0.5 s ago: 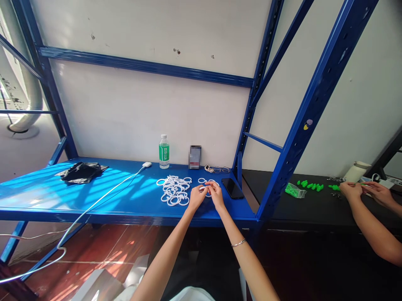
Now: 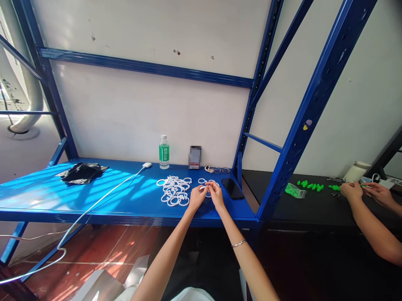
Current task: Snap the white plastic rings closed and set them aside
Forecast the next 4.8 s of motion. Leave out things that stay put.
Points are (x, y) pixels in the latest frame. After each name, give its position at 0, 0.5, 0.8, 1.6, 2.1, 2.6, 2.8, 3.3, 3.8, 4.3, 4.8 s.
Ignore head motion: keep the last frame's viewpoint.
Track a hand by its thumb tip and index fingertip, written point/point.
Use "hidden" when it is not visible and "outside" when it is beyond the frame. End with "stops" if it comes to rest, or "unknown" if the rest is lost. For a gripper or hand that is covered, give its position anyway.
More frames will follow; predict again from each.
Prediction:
left hand: (208, 186)/(209, 191) (207, 185)/(208, 188) (207, 184)/(208, 188) (204, 183)/(205, 187) (203, 182)/(205, 185) (204, 182)/(204, 181) (205, 183)/(205, 182) stops

